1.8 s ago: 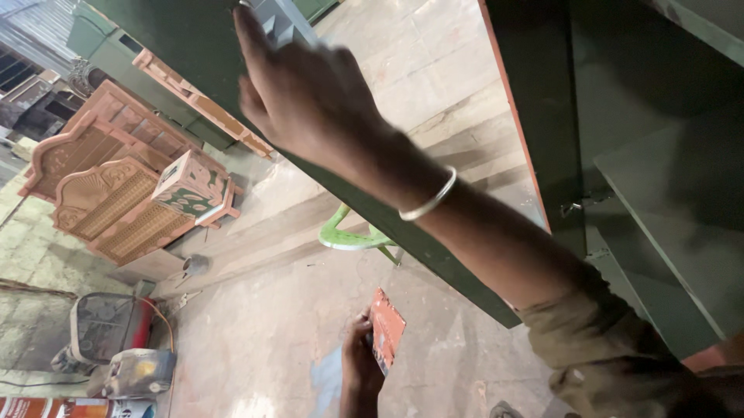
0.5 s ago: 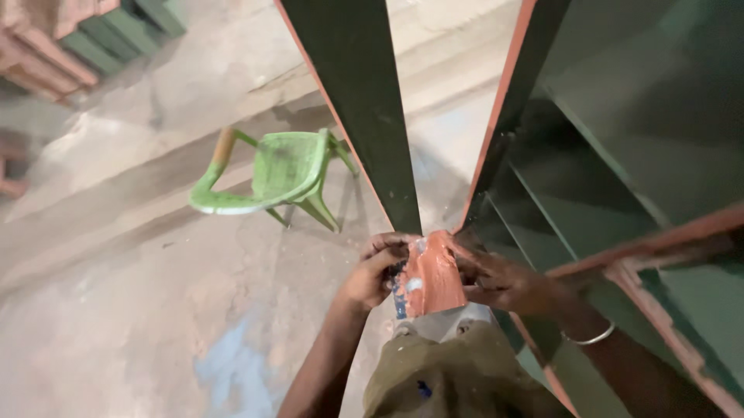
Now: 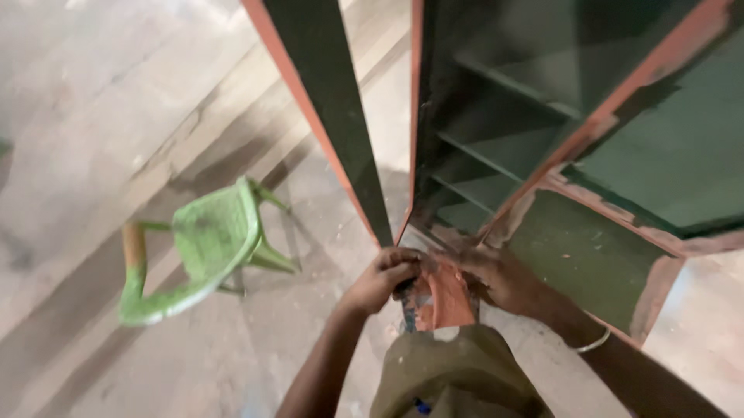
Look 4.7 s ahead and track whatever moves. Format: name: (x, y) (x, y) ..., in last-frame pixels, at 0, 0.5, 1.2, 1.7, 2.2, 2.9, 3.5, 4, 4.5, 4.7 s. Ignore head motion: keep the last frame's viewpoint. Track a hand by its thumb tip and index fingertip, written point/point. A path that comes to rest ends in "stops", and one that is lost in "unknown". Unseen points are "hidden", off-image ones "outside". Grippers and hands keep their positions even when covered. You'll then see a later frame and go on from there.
putty-smeared scraper card: (439, 295) (470, 307) (587, 351) (647, 375) (672, 361) (623, 290) (582, 266) (574, 267) (596, 207) (616, 172)
left hand: (416, 270)/(427, 274) (444, 269)/(451, 279) (557, 304)/(576, 301) (615, 327)/(637, 324) (638, 309)/(658, 310) (582, 293)/(587, 290) (492, 313)/(497, 321) (504, 310)/(512, 313) (457, 270)/(468, 272) (457, 248)/(477, 249)
right hand: (462, 287)/(435, 250) (477, 334)/(458, 294) (614, 405)/(637, 318) (687, 410)/(731, 327) (728, 363)/outside (622, 309)/(601, 295) (577, 284)/(583, 274) (574, 284)/(573, 282) (612, 215)/(611, 204) outside

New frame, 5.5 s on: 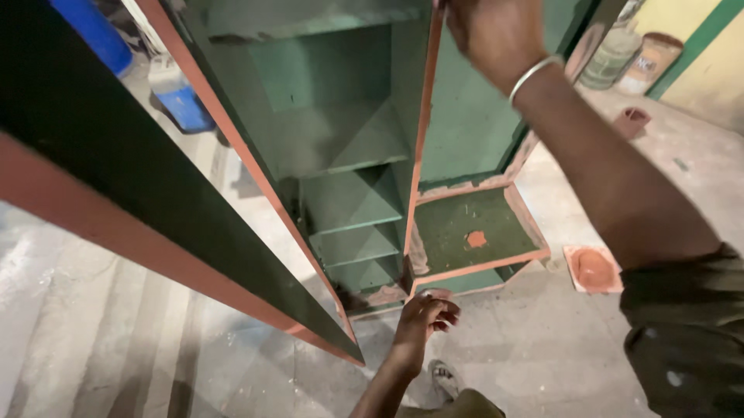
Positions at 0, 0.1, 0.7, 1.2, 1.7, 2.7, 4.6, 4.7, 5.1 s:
putty-smeared scraper card: (438, 60) (432, 38) (417, 202) (403, 258) (433, 315) (448, 254) hidden hidden (121, 300)
green cabinet door frame: (163, 203) (163, 203) (163, 203) (163, 203) (163, 203) (163, 203) (290, 244) (293, 241) (306, 234)
left hand: (437, 302)/(446, 298) (437, 309)/(447, 304) (417, 343)/(425, 339) (408, 350)/(416, 349) (383, 392)/(391, 382) (423, 373)/(428, 373) (243, 282)/(231, 236) (248, 279)/(237, 232) (267, 288)/(252, 238)

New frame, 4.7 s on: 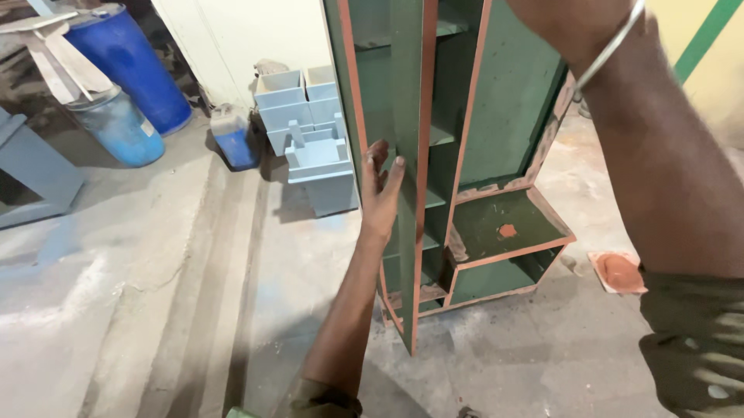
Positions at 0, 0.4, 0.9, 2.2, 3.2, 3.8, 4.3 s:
putty-smeared scraper card: hidden (434, 68) (457, 66) (420, 349) (441, 375) (480, 317) (435, 19)
green cabinet door frame: (407, 163) (412, 163) (417, 174) (425, 328) (425, 328) (492, 139) (478, 77)
left hand: (398, 163)/(383, 143) (409, 169)/(392, 147) (388, 202)/(384, 187) outside (389, 401)/(384, 391) (455, 210)/(444, 191) (466, 152)/(460, 149)

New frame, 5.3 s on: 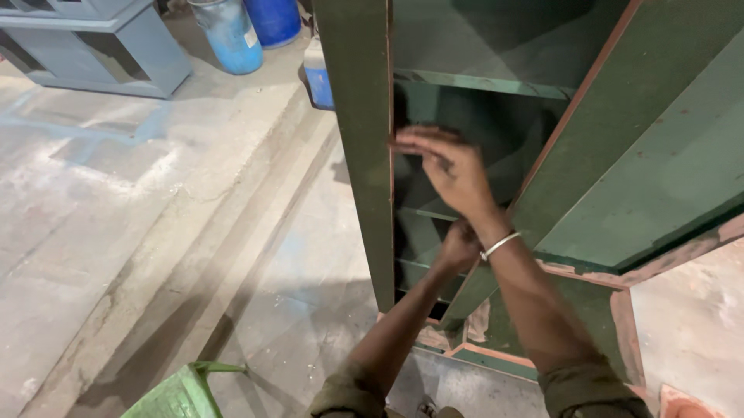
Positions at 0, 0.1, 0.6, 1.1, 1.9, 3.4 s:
putty-smeared scraper card: (412, 143) (412, 170) (431, 271) (417, 348) (404, 318) (548, 36)
green cabinet door frame: (570, 168) (570, 168) (345, 81) stops
left hand: (496, 235)/(497, 226) (488, 232)/(491, 218) (409, 311)/(413, 303) (394, 358)/(399, 356) (372, 389)/(376, 389) (403, 274)/(415, 270)
right hand: (423, 152)/(406, 137) (420, 177)/(404, 164) (435, 274)/(434, 271) (419, 348)/(418, 341) (409, 320)/(411, 311) (539, 70)/(545, 65)

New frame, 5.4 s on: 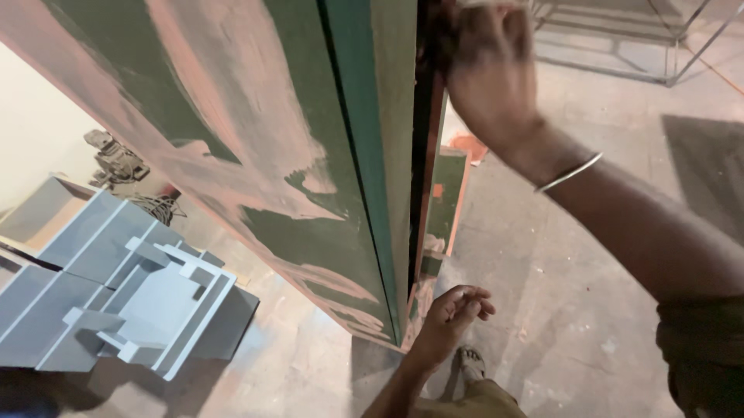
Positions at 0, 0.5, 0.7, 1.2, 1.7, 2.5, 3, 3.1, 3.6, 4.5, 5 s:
putty-smeared scraper card: (439, 35) (434, 93) (432, 97) (429, 108) (452, 264) (418, 301) (419, 286) (421, 278) (432, 232) (429, 244) (438, 202)
left hand: (477, 303)/(487, 297) (448, 331)/(456, 324) (470, 317)/(479, 311) (471, 324)/(480, 317) (453, 329)/(460, 329) (433, 340)/(437, 345) (439, 354)/(442, 356) (438, 361)/(441, 362) (435, 373)/(438, 368) (444, 351)/(449, 346) (435, 358)/(441, 353)
right hand: (449, 55)/(446, 28) (454, 112)/(452, 91) unknown

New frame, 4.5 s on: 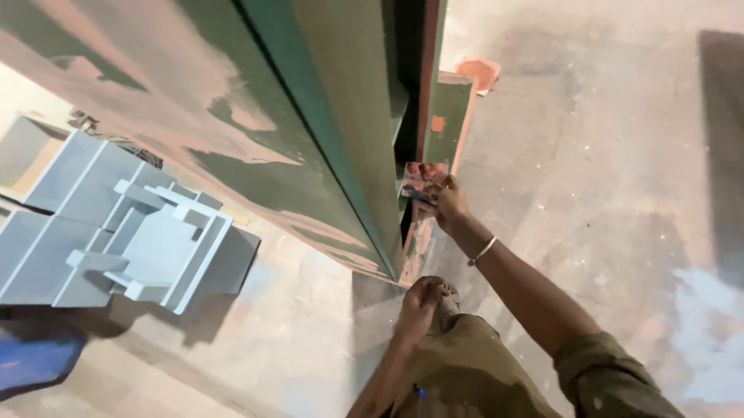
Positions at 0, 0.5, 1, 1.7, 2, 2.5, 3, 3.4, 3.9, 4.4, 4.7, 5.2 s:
putty-smeared scraper card: (424, 182) (433, 136) (475, 140) (546, 147) (584, 127) (583, 123) (586, 48) (475, 77) (433, 123) (495, 66) (512, 36) (488, 59)
left hand: (436, 289)/(441, 284) (427, 296)/(433, 291) (438, 287)/(444, 281) (481, 91)/(427, 54) (461, 123)/(415, 108) (513, 135)/(522, 114) (561, 76)/(553, 74) (473, 101)/(479, 105) (486, 135)/(482, 135) (515, 90)/(509, 91) (519, 65)/(515, 67) (503, 83)/(493, 83)
right hand: (430, 186)/(430, 176) (443, 135)/(436, 121) unknown

